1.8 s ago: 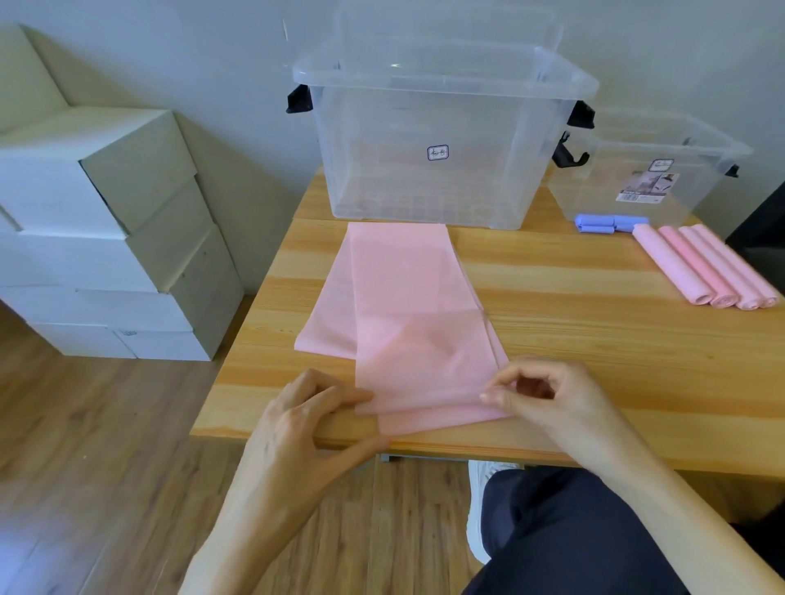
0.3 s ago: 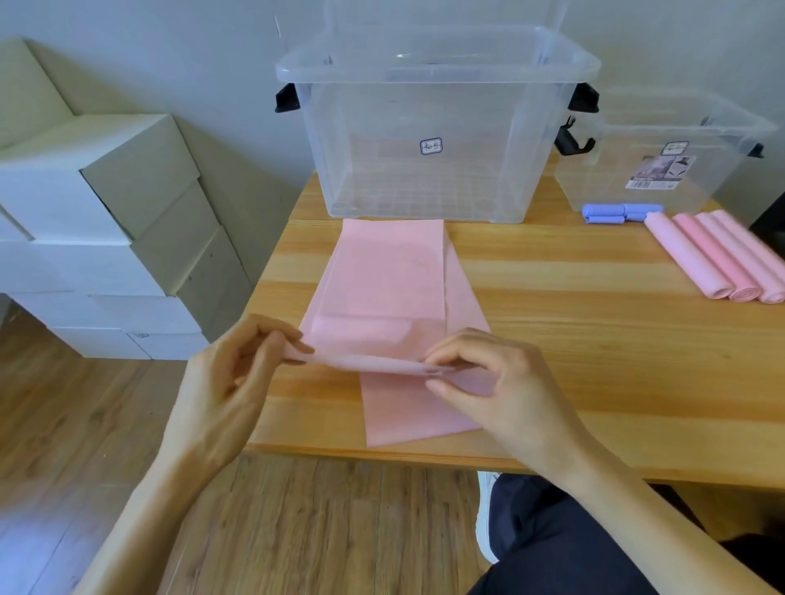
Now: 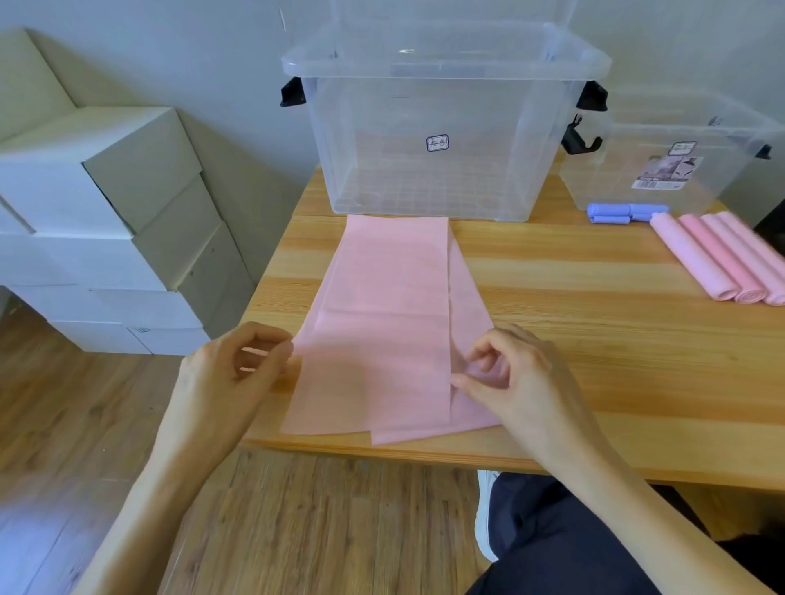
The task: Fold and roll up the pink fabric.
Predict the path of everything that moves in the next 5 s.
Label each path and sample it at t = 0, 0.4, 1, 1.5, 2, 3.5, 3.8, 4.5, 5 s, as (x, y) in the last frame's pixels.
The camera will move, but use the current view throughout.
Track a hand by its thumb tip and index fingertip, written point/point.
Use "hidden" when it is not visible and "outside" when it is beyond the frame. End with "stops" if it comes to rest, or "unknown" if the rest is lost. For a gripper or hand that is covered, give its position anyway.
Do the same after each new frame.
long pink fabric strip: (385, 321) (389, 322) (426, 330) (425, 349) (432, 348) outside outside (603, 372) (589, 354)
left hand: (290, 341)/(297, 343) (321, 346)/(305, 309) (360, 358)/(355, 329) (358, 242)/(352, 244) (375, 249)/(368, 237) outside outside (545, 258)/(571, 254) (546, 246)/(552, 213)
right hand: (452, 378)/(464, 368) (415, 358)/(429, 364) (495, 363)/(494, 368) (509, 366)/(502, 359) (513, 352)/(504, 355) unknown

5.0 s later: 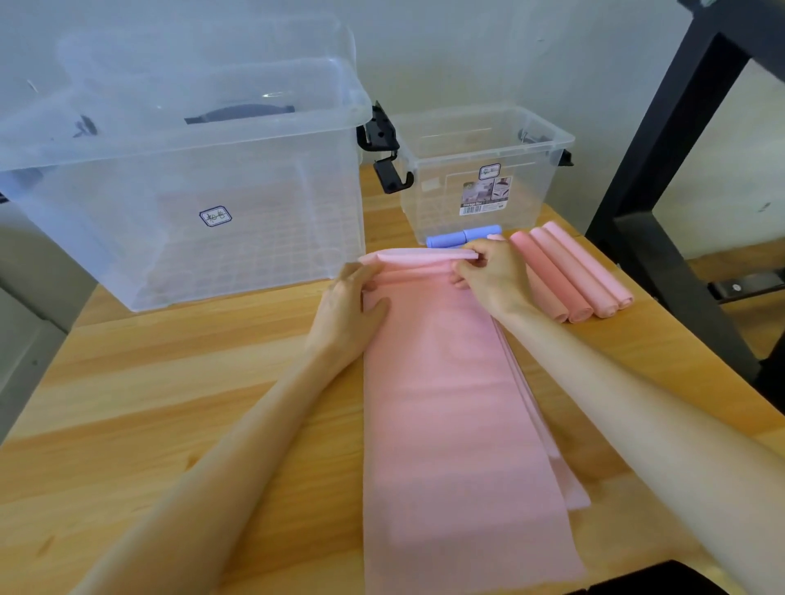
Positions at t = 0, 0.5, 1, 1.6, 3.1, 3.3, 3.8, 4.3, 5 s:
long pink fabric strip: (451, 411) (443, 405) (460, 424) (457, 450) stops
left hand: (381, 302)/(381, 262) (385, 348)/(399, 321) (423, 547)/(427, 520) (419, 580)/(419, 581) outside/(422, 574) (419, 588)/(418, 566) (423, 592)/outside outside/(422, 590) (419, 582)/(420, 587)
right hand: (466, 267)/(454, 265) (470, 319)/(459, 314) (536, 575)/(533, 567) outside/(519, 567) (534, 592)/(539, 560) (529, 577)/(541, 559) (531, 561)/(562, 576) (542, 560)/(554, 562) (525, 555)/(548, 563)

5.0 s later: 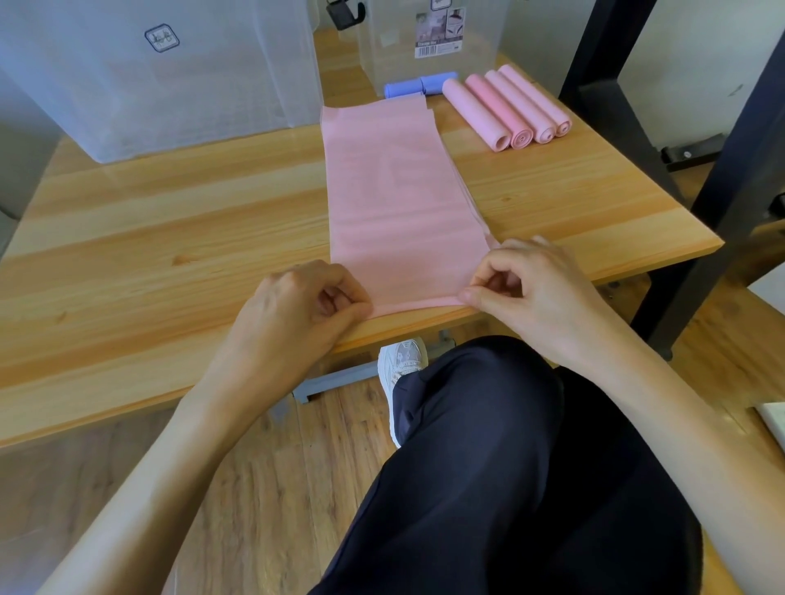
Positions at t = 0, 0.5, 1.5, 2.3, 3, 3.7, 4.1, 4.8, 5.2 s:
left hand: (368, 304)/(369, 307) (365, 311)/(373, 303) (363, 311)/(363, 313) (361, 315)/(356, 317) (334, 311)/(366, 308) (355, 306)/(366, 300) (360, 305)/(363, 304) (364, 304)/(368, 306) (356, 298)/(369, 297)
right hand: (452, 287)/(471, 295) (461, 293)/(465, 290) (466, 297)/(471, 292) (466, 296)/(474, 298) (465, 289)/(476, 296) (463, 287)/(480, 290) (474, 282)/(478, 287) stops

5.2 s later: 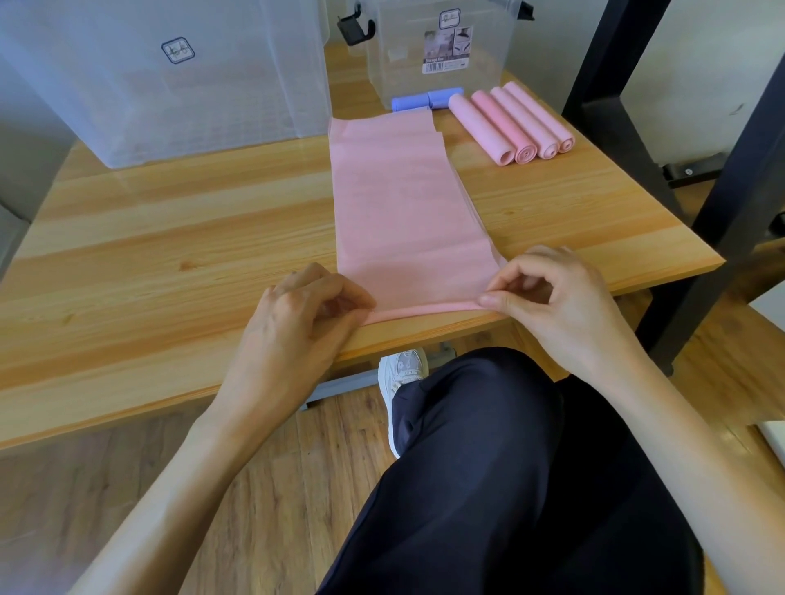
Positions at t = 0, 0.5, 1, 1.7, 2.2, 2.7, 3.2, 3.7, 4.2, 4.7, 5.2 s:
left hand: (360, 308)/(374, 308) (369, 314)/(376, 312) (365, 311)/(374, 306) (365, 314)/(367, 310) (356, 306)/(359, 307) (365, 309)/(360, 317) (363, 308)/(363, 304) (363, 312)/(362, 307) (357, 310)/(357, 311) (364, 311)/(343, 250) (388, 298)/(392, 265)
right hand: (473, 298)/(485, 300) (479, 299)/(484, 303) (477, 297)/(482, 295) (481, 297)/(483, 297) (478, 297)/(479, 293) (485, 298)/(487, 297) (480, 294)/(480, 292) (482, 297)/(486, 296) (482, 303)/(485, 299) (486, 296)/(485, 298) (496, 290)/(488, 291)

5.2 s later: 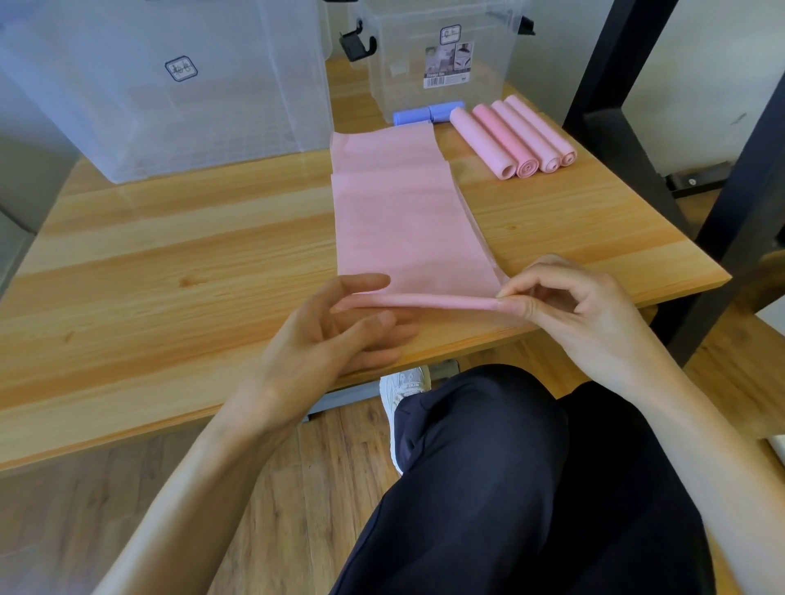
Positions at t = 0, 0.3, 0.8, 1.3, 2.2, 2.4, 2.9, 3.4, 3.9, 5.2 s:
left hand: (389, 316)/(392, 282) (378, 316)/(390, 302) (394, 298)/(410, 285) (382, 272)/(395, 257) (401, 229)/(411, 220) (399, 208)/(406, 201) (401, 219)/(409, 212) (398, 207)/(406, 204) stops
right hand: (498, 307)/(490, 308) (501, 311)/(490, 311) (489, 316)/(480, 318) (504, 300)/(512, 220) (443, 234)/(433, 222) (439, 202)/(431, 193) (437, 219)/(430, 214) (437, 209)/(432, 203) (435, 208)/(428, 208) (440, 204)/(436, 205)

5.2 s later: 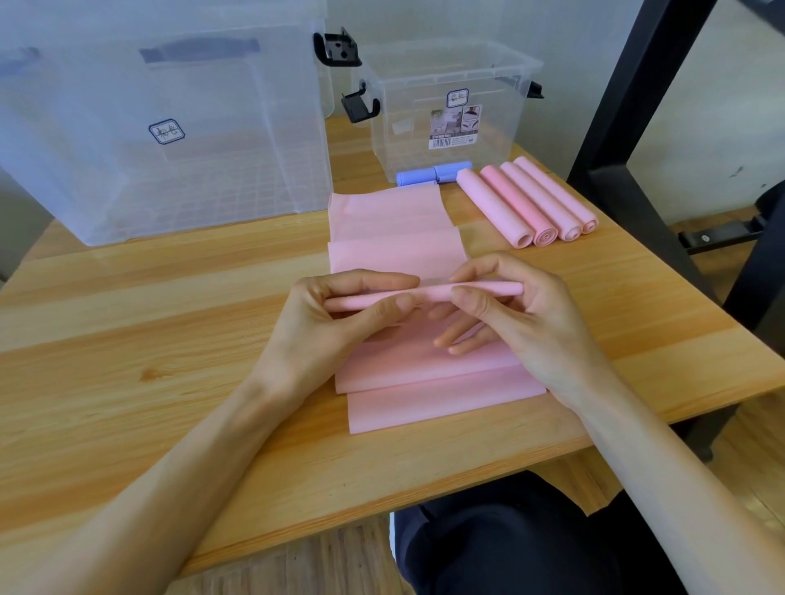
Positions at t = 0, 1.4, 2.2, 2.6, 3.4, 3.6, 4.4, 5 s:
right hand: (455, 290)/(449, 288) (461, 281)/(447, 250) (459, 298)/(449, 294) (452, 310)/(442, 289) (457, 295)/(443, 280) (458, 297)/(447, 282) (457, 300)/(443, 286) (452, 301)/(443, 287)

